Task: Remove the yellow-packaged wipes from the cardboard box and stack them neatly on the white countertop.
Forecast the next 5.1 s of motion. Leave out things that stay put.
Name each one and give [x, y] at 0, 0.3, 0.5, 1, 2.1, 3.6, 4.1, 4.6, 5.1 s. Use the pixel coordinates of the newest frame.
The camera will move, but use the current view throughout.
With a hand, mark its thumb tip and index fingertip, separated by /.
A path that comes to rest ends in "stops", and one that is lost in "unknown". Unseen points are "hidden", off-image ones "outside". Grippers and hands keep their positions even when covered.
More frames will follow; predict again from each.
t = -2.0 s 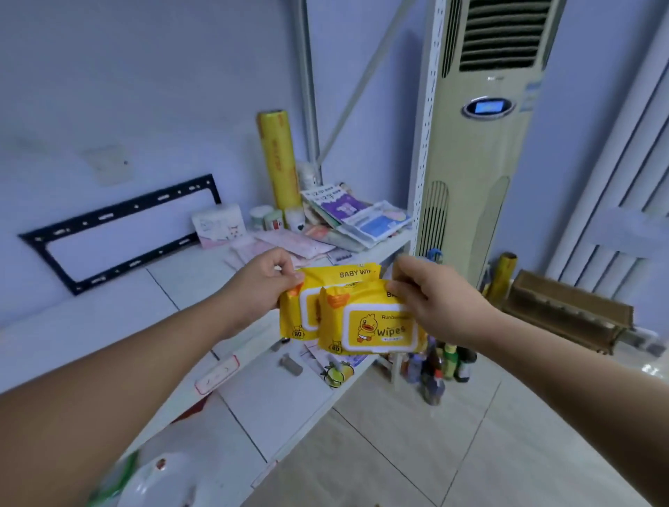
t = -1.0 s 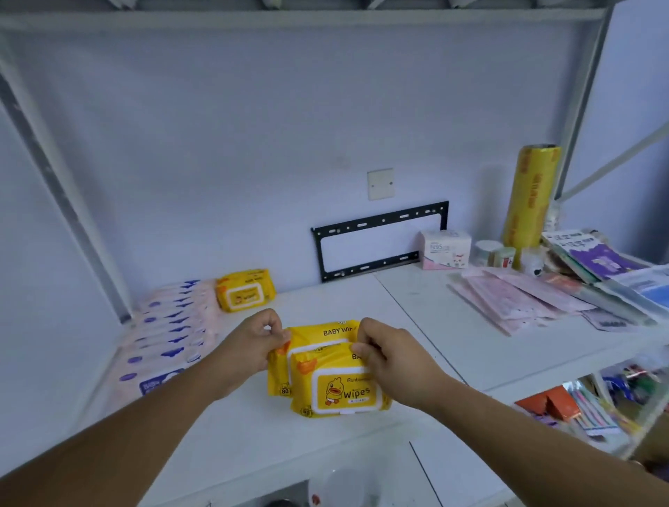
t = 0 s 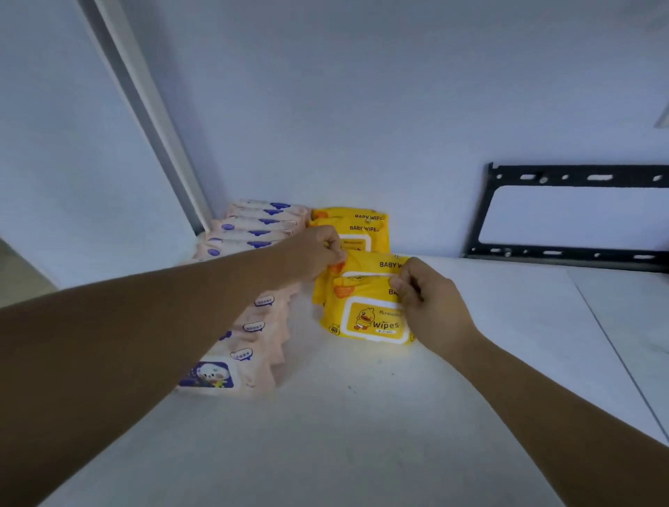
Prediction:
yellow baby wipes pack: [355, 270] [346, 250] [345, 243] stops
yellow baby wipes pack: [370, 312] [350, 280] [345, 269] stops
left hand: [346, 256]/[336, 256] [329, 239]/[316, 238] [324, 233]/[309, 234] [338, 272]/[337, 229] [339, 274]/[334, 259] unknown
right hand: [397, 279]/[407, 293] [377, 254]/[384, 267] [369, 244]/[374, 255] [345, 274]/[377, 249] [386, 276]/[402, 267] unknown

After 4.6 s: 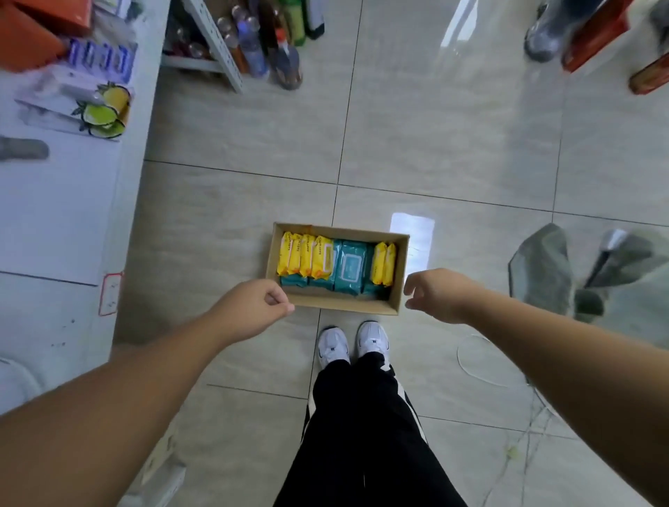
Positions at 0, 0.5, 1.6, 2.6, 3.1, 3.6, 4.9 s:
yellow baby wipes pack: [323, 258] [323, 258] [322, 254] [252, 183] hidden hidden hidden
yellow baby wipes pack: [378, 263] [378, 263] [364, 270] [325, 185] hidden hidden hidden
left hand: [295, 306]/[287, 309] [315, 288]/[307, 290] [324, 269]/[315, 274] [230, 182]/[221, 187] unknown
right hand: [407, 301]/[407, 294] [378, 278]/[378, 269] [363, 262]/[358, 256] [328, 156]/[334, 156] unknown

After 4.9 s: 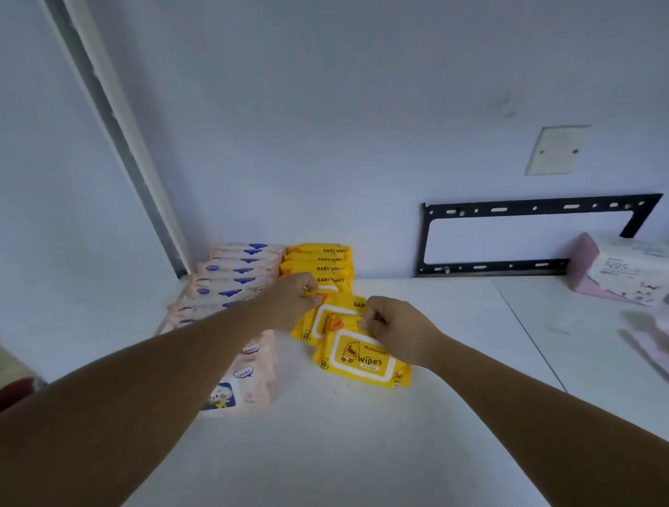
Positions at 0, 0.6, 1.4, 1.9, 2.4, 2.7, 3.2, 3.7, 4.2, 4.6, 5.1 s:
yellow baby wipes pack: [332, 317] [299, 292] [323, 289] [324, 300] stops
yellow baby wipes pack: [363, 353] [309, 316] [314, 314] [323, 326] stops
left hand: [324, 297]/[318, 298] [281, 287]/[276, 288] [311, 321]/[311, 281] [337, 328]/[332, 303] [548, 488]/[535, 461] outside outside outside outside outside outside
right hand: [363, 320]/[369, 327] [311, 299]/[317, 305] [326, 323]/[353, 285] [365, 331]/[380, 310] outside outside unknown

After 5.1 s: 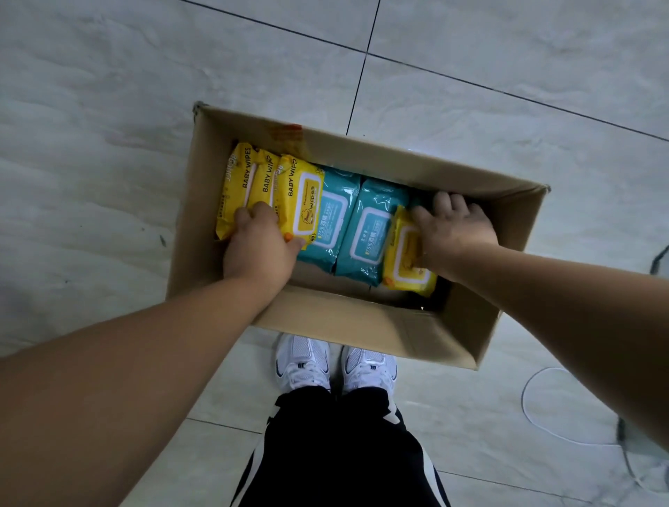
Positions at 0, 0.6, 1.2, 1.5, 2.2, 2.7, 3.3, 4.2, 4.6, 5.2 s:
yellow baby wipes pack: [410, 254] [402, 280] [434, 242] hidden hidden hidden hidden hidden hidden hidden
left hand: [303, 241]/[271, 220] [298, 230]/[289, 232] [270, 218]/[251, 231] unknown
right hand: [416, 255]/[420, 214] [417, 294]/[423, 274] [457, 269]/[462, 231] unknown

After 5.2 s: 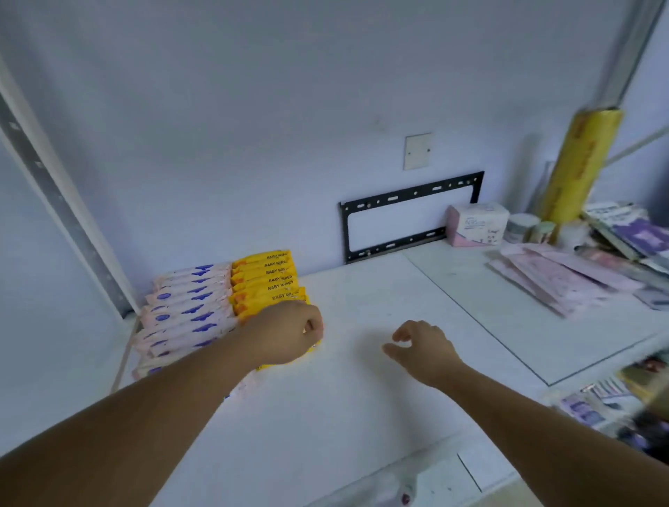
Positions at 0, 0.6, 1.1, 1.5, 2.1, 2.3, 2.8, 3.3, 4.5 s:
left hand: [318, 331]/[316, 337] outside/[666, 442] outside outside outside outside outside outside outside
right hand: [384, 343]/[394, 336] outside outside outside outside outside outside outside outside

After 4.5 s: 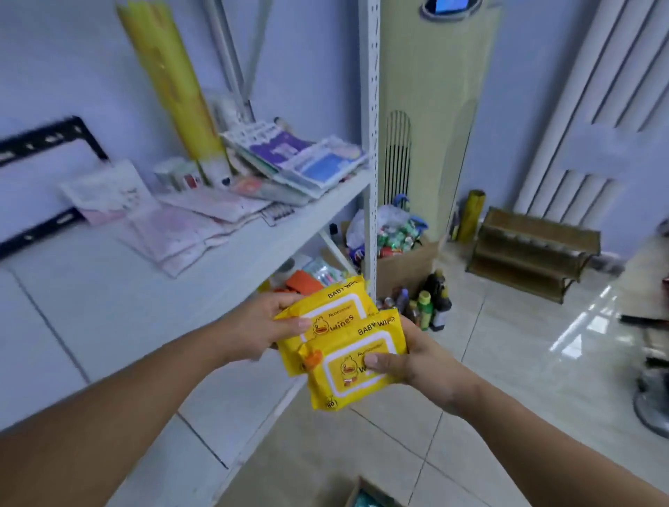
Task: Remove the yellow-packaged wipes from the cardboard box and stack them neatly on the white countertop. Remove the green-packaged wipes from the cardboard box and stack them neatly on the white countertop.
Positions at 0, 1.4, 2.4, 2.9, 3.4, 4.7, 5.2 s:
yellow baby wipes pack: [324, 317] outside outside hidden hidden hidden hidden
yellow baby wipes pack: [355, 360] hidden outside outside outside hidden hidden
left hand: [308, 325]/[317, 312] outside outside outside outside outside outside
right hand: [369, 365]/[364, 330] outside outside outside outside outside outside

